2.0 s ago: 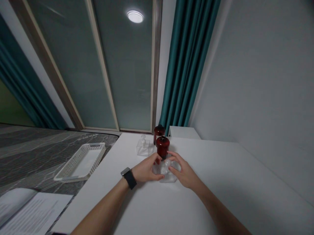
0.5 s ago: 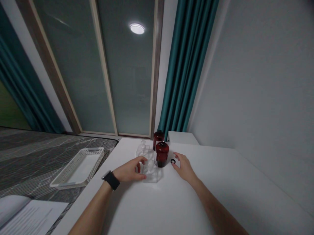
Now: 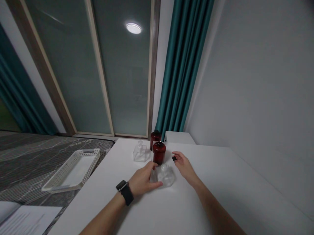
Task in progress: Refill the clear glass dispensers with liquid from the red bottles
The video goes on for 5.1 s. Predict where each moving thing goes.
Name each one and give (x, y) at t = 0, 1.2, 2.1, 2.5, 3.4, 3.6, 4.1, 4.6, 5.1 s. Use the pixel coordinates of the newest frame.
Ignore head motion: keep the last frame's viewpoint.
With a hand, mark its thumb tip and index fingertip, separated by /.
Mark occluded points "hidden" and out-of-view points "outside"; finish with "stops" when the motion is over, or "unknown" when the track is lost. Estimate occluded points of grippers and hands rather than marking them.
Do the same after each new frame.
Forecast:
small black bottle cap: (174, 159) (174, 159) (157, 144) (158, 146) stops
left hand: (159, 184)/(158, 169) (161, 153)/(158, 143) (160, 156)/(156, 145) (160, 157)/(156, 146) stops
right hand: (174, 161)/(172, 154) (175, 156)/(175, 158) (160, 145)/(158, 145) (163, 144)/(160, 146) (162, 144)/(160, 141) (160, 147)/(158, 140) (158, 149)/(154, 143) (161, 149)/(157, 141) (161, 148)/(160, 145)

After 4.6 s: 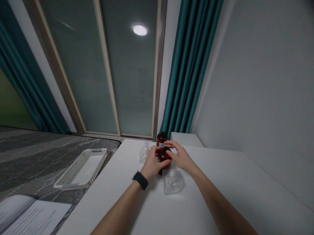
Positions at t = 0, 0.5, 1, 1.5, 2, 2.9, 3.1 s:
dark red bottle with white label: (164, 159) (165, 158) (168, 160) (167, 160) (163, 151) (128, 142) (127, 140)
small black bottle cap: (166, 149) (166, 149) (171, 149) (169, 149) (163, 138) (126, 133) (126, 131)
left hand: (168, 160)/(163, 150) (169, 159)/(163, 150) (165, 158)/(165, 152) (170, 161)/(168, 149) (164, 150)/(160, 138) (129, 139)/(126, 134) (128, 137)/(127, 133)
right hand: (168, 151)/(164, 143) (168, 151)/(168, 147) (170, 151)/(169, 144) (168, 152)/(168, 142) (178, 141)/(176, 139) (163, 136)/(163, 133) (159, 137)/(160, 134)

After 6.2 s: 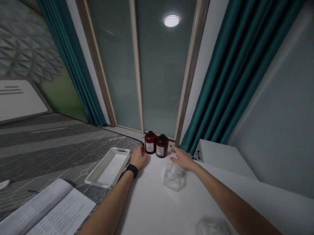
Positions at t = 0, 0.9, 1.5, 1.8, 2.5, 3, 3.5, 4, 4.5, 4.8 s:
clear square glass pump dispenser: (213, 228) (213, 228) (212, 226) (212, 223) (214, 220) (182, 192) (154, 162) (156, 160) stops
clear square glass pump dispenser: (174, 176) (175, 177) (179, 196) (187, 209) (189, 209) (163, 183) (142, 158) stops
right hand: (170, 158)/(169, 146) (215, 197)/(200, 186) outside/(209, 208) outside/(213, 210) outside/(212, 205) (185, 211)/(182, 181) (155, 172)/(155, 155) (156, 167)/(158, 152) stops

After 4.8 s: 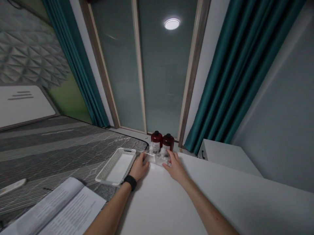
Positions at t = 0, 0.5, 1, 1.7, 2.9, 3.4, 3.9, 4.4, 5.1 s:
left hand: (147, 163)/(148, 157) (148, 162)/(149, 157) (147, 162)/(147, 154) (166, 164)/(167, 164) (212, 229)/(221, 226) (211, 227)/(220, 226) (210, 227)/(220, 225) (210, 228)/(218, 227) (211, 229)/(218, 229)
right hand: (165, 164)/(166, 150) (165, 164)/(166, 151) (165, 165)/(167, 150) (178, 167)/(178, 153) outside/(217, 216) outside/(216, 213) stops

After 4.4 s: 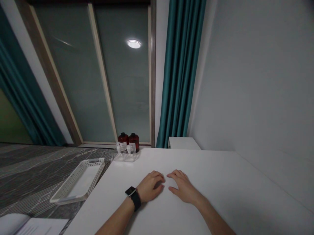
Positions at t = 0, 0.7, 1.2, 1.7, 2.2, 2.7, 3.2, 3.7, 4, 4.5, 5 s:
clear square glass pump dispenser: (130, 155) (130, 155) (130, 155) (130, 155) (129, 154) (128, 155) (137, 163) (135, 162) (135, 161) (134, 160) (138, 165)
dark red bottle with white label: (134, 142) (134, 142) (134, 142) (134, 142) (134, 142) (134, 142) (134, 142) (133, 144) (133, 144) (137, 146) (152, 156)
left hand: (161, 187)/(166, 184) (162, 187)/(165, 185) (156, 182)/(160, 180) (127, 159)/(124, 155) (125, 160)/(121, 154) (126, 157)/(124, 152) (136, 170)/(134, 160) (133, 172)/(131, 165) (134, 173)/(130, 165) (134, 172)/(131, 165) (137, 173)/(138, 166)
right hand: (171, 188)/(166, 178) (171, 188)/(166, 178) (172, 187)/(166, 178) (164, 174)/(160, 172) (133, 157)/(135, 149) (132, 160)/(134, 151) (146, 169)/(141, 153) (134, 141)/(137, 134) (131, 140)/(133, 134) (135, 143)/(136, 137) (150, 152)/(151, 145)

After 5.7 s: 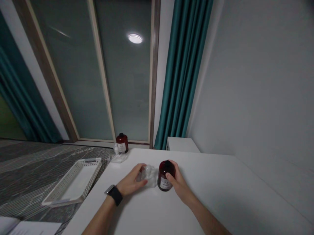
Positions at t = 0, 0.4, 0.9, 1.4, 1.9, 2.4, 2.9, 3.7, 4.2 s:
clear square glass pump dispenser: (149, 176) (153, 178) (154, 171) (156, 167) stops
dark red bottle with white label: (166, 176) (170, 177) (170, 177) (171, 177) (171, 182) (169, 187) stops
left hand: (146, 181)/(148, 167) (151, 183)/(153, 167) (150, 181)/(153, 165) (150, 175)/(151, 161) (151, 169)/(154, 168) (173, 176)/(177, 172) (174, 176)/(173, 176) (164, 183)/(168, 182) (162, 185)/(169, 184)
right hand: (167, 172)/(168, 161) (170, 174)/(171, 163) (171, 175)/(172, 163) (172, 176)/(172, 164) (172, 181)/(172, 167) (176, 184)/(167, 170) (176, 188)/(169, 175) (178, 182)/(176, 170) (177, 183)/(176, 168)

